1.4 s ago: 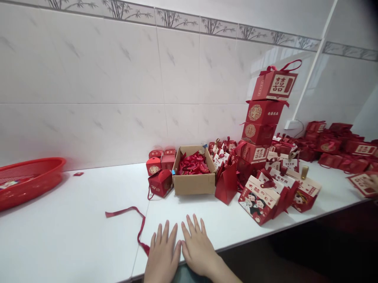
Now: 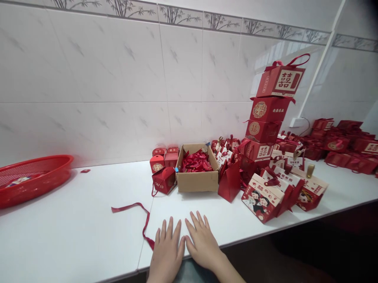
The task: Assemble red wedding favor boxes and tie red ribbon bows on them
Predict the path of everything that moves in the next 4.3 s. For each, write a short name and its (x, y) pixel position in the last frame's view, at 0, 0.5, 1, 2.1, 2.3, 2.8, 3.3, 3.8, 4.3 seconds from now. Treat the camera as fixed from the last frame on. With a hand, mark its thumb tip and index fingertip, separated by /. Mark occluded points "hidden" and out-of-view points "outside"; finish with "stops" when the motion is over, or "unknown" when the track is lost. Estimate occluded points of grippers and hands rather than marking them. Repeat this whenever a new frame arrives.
red satin ribbon: (146, 211) (146, 211) (137, 199) (133, 196) stops
small red favor box with cord handle: (164, 180) (164, 180) (164, 180) (164, 180) (164, 180) (164, 180) (164, 180) (164, 180) (160, 189)

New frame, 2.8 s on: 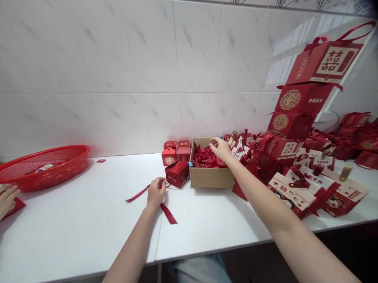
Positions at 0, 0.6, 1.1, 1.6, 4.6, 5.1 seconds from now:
red satin ribbon: (148, 188) (148, 188) (148, 188) (148, 188) outside outside
small red favor box with cord handle: (177, 174) (177, 174) (177, 173) (173, 182) (207, 211) (207, 211)
left hand: (164, 182)/(166, 181) (165, 182)/(164, 182) (182, 182)/(160, 170) (175, 190)/(157, 174) unknown
right hand: (211, 145)/(208, 145) (203, 159)/(204, 156) (203, 201)/(200, 202) (204, 199)/(199, 198) (276, 248)/(268, 246) (288, 246)/(283, 237)

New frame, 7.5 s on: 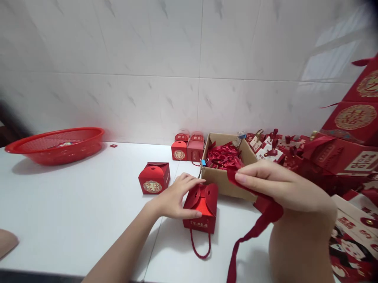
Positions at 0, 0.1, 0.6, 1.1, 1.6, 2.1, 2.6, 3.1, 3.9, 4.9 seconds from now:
red satin ribbon: (260, 226) (254, 222) (241, 219) (243, 220) (243, 219) (231, 223) (221, 214) (217, 197) (217, 196) (215, 203)
left hand: (201, 218)/(208, 184) (198, 215)/(204, 185) (203, 207)/(206, 193) (196, 192)/(206, 192) (202, 192)/(204, 196) (191, 178)/(191, 183) (194, 181)/(192, 182) (198, 183)/(200, 183) (199, 198)/(198, 185) (189, 181)/(195, 181)
right hand: (234, 180)/(260, 195) (221, 188)/(244, 195) (208, 192)/(224, 193) (206, 192)/(220, 196) (203, 194)/(220, 200) (193, 180)/(198, 183) (202, 164)/(207, 173) (263, 129)/(261, 134) (246, 140)/(245, 145) (207, 177)/(212, 182)

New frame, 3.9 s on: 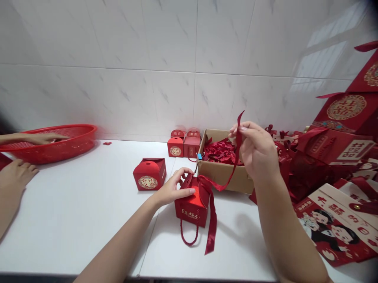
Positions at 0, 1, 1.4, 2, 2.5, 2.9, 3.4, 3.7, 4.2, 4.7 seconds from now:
red satin ribbon: (211, 186) (210, 194) (214, 203) (214, 201) (214, 202) (214, 201) (196, 183) (201, 186) (205, 190) (203, 192)
left hand: (194, 190)/(194, 177) (185, 173)/(190, 174) (182, 171)/(189, 175) (180, 170)/(189, 176) (183, 172)/(186, 174) (187, 177)/(186, 183) (157, 150)/(159, 156) (123, 129)/(119, 135) (120, 118)/(118, 122) (132, 119)/(127, 120)
right hand: (240, 129)/(239, 134) (202, 169)/(207, 174) (194, 181)/(202, 182) (194, 178)/(198, 182) (193, 180)/(198, 183) (190, 179)/(196, 184) (221, 213)/(221, 201) (214, 242)/(218, 241) (282, 189)/(277, 185) (292, 158)/(279, 153)

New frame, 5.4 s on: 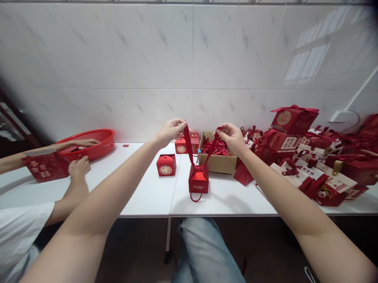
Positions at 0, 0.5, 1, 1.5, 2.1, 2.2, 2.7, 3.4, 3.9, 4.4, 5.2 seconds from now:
red satin ribbon: (197, 167) (204, 166) (206, 155) (206, 152) (212, 152) (212, 151) (212, 150) (212, 149) (207, 180) (208, 181) (206, 178)
small red favor box with cord handle: (199, 180) (206, 189) stops
left hand: (190, 122)/(185, 128) (206, 126)/(202, 129) (215, 128)/(211, 129) (212, 130)/(209, 132) (210, 144)/(211, 147) (210, 148)/(211, 152) (210, 132)/(212, 140) (210, 142)/(208, 146) (174, 177)/(172, 178) (172, 180)/(171, 182) (205, 180)/(205, 173)
right hand: (217, 131)/(220, 130) (215, 129)/(214, 130) (208, 135)/(207, 136) (207, 133)/(206, 134) (212, 135)/(211, 136) (213, 137)/(212, 137) (219, 143)/(213, 147) (224, 150)/(219, 153) (253, 188)/(251, 195) (257, 187)/(254, 190) (208, 188)/(207, 172)

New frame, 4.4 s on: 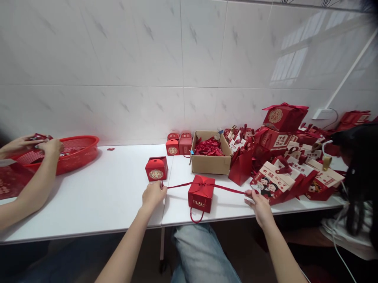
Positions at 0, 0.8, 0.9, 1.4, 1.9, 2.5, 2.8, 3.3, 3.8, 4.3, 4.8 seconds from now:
red satin ribbon: (202, 185) (200, 182) (200, 182) (202, 183) (202, 185) (204, 183) (208, 180) (202, 182) stops
left hand: (163, 187)/(162, 189) (199, 185)/(198, 177) (199, 185)/(196, 177) (199, 177)/(190, 187) (195, 180)/(186, 188) (194, 178)/(191, 176) (204, 175)/(205, 176) (192, 176)/(195, 177) (189, 181)/(185, 188) (208, 172)/(203, 182) (199, 173)/(199, 174)
right hand: (253, 188)/(249, 191) (203, 193)/(201, 175) (202, 195)/(201, 175) (211, 184)/(216, 191) (214, 186)/(217, 190) (218, 180)/(213, 177) (212, 179)/(210, 175) (204, 176)/(203, 178) (204, 179)/(203, 182) (203, 183)/(202, 187) (202, 178)/(203, 186)

